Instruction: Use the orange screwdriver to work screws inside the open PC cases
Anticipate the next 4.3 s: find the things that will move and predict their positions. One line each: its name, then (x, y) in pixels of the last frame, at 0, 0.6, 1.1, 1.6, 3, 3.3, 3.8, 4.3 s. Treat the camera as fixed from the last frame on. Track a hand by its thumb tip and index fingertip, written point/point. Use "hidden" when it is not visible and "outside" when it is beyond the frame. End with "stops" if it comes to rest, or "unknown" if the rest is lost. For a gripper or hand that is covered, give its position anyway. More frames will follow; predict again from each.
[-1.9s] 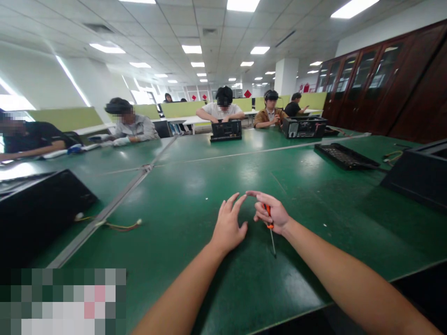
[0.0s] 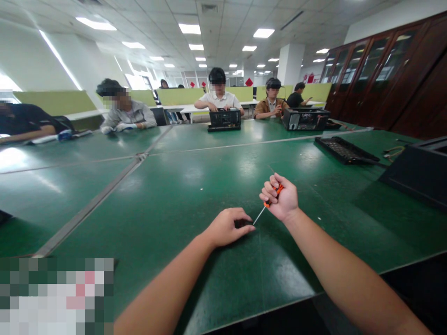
orange and black screwdriver: (270, 201) (233, 209) (238, 211) (240, 218) (240, 209) stops
left hand: (255, 229)/(254, 226) (217, 191)/(219, 193) (246, 215)/(246, 205) (236, 204)/(242, 205) (229, 205)/(237, 203) (231, 206)/(238, 204) (236, 211)/(240, 210) (236, 212)/(241, 211)
right hand: (274, 174)/(279, 188) (237, 221)/(235, 216) (238, 218)/(237, 218) (236, 218)/(237, 219) (236, 215)/(239, 213) stops

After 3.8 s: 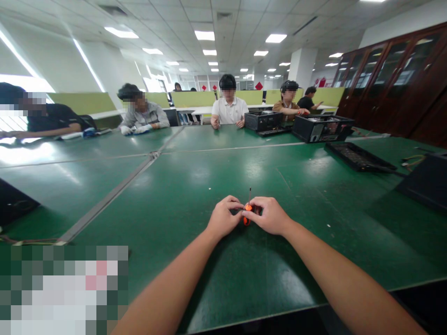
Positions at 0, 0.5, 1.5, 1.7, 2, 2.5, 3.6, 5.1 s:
orange and black screwdriver: (248, 210) (248, 210) (249, 203) (250, 199) (255, 198) (255, 198) (255, 199) (361, 286)
open black PC case with blue card: (426, 182) (426, 182) (426, 182) (426, 182) (426, 182) (426, 182) (426, 182) (259, 206)
left hand: (243, 211)/(247, 210) (243, 212)/(247, 211) (237, 206)/(241, 193) (238, 205)/(236, 186) (250, 216)/(253, 218) (252, 217)/(255, 217) (255, 221)/(252, 220) (235, 172)/(231, 169)
right hand: (243, 214)/(246, 214) (243, 215)/(246, 214) (247, 210)/(248, 207) (250, 205)/(252, 196) (250, 200)/(252, 193) (251, 200)/(251, 188) (254, 196)/(251, 185) (369, 293)/(331, 276)

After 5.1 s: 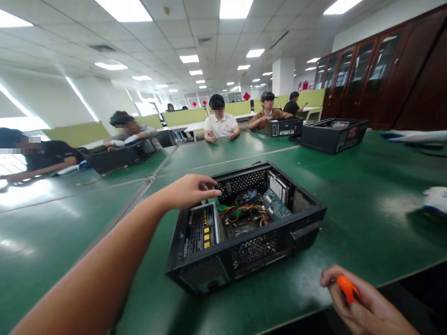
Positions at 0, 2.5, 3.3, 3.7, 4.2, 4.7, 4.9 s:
orange and black screwdriver: (347, 289) (289, 163) (240, 188) (241, 188) (241, 190) (242, 201) (242, 203)
open black PC case with blue card: (246, 225) (245, 217) (230, 217) stops
left hand: (223, 195)/(221, 190) (186, 217)/(193, 209) (178, 225)/(192, 220) stops
right hand: (351, 296)/(322, 283) (268, 158)/(258, 146) (239, 187)/(236, 182) (240, 186)/(237, 181) (240, 190)/(235, 186) (243, 198)/(236, 201) (244, 202)/(236, 203)

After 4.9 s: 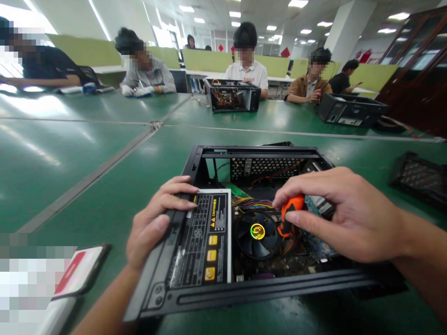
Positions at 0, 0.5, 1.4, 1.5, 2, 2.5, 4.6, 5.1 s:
orange and black screwdriver: (288, 217) (289, 220) (263, 231) (262, 235) (262, 237) (252, 202) (364, 297) (209, 220)
open black PC case with blue card: (257, 231) (257, 231) (257, 231) (257, 231) (257, 231) (257, 231) (261, 247) (132, 186)
left hand: (170, 218)/(193, 212) (170, 218)/(193, 212) (170, 220)/(192, 213) (169, 220)/(192, 212) (169, 219)/(193, 213) (169, 221)/(193, 214) (238, 235)/(232, 219) (171, 178)/(165, 175)
right hand: (292, 215)/(278, 214) (288, 220)/(275, 216) (278, 235)/(246, 222) (278, 238)/(244, 226) (273, 243)/(246, 226) (252, 197)/(232, 175) (333, 247)/(320, 208) unknown

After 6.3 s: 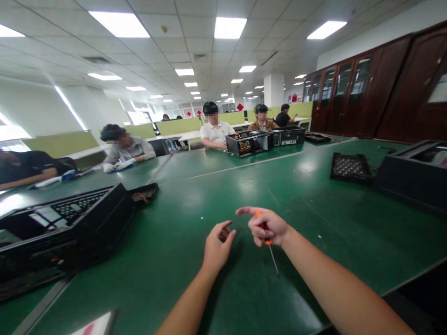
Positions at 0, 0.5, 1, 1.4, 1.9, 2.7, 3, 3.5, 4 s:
orange and black screwdriver: (266, 236) (240, 235) (232, 232) (228, 238) (349, 294) (341, 245) (335, 204) (319, 218) (321, 221)
open black PC case with red card: (416, 174) (416, 174) (416, 174) (416, 174) (297, 212) (242, 232) (236, 231) (234, 242) (234, 242)
left hand: (235, 230)/(232, 221) (241, 238)/(241, 240) (225, 228)/(231, 225) (229, 231)/(229, 220) (235, 204)/(239, 194) (160, 247)/(176, 251) (199, 230)/(203, 216) (239, 216)/(250, 199) (238, 217)/(249, 196)
right hand: (255, 224)/(239, 217) (242, 212)/(238, 224) (228, 236)/(226, 239) (226, 245)/(223, 243) (345, 305)/(328, 301) (319, 237)/(313, 218) (319, 200)/(314, 194) (305, 216)/(302, 205) (304, 219)/(303, 205)

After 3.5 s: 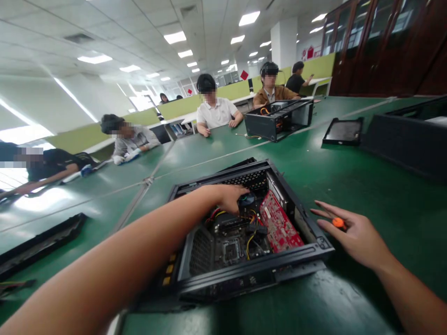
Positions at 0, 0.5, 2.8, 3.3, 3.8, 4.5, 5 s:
orange and black screwdriver: (339, 223) (342, 228) (223, 200) (223, 199) (223, 203) (216, 229) (212, 234)
black CPU fan with green logo: (246, 199) (244, 202) (221, 246) stops
right hand: (320, 221)/(316, 203) (319, 225)/(317, 204) (221, 202)/(217, 196) (221, 203)/(217, 196) (220, 203)/(212, 195) (219, 227)/(205, 229) (217, 233)/(205, 236)

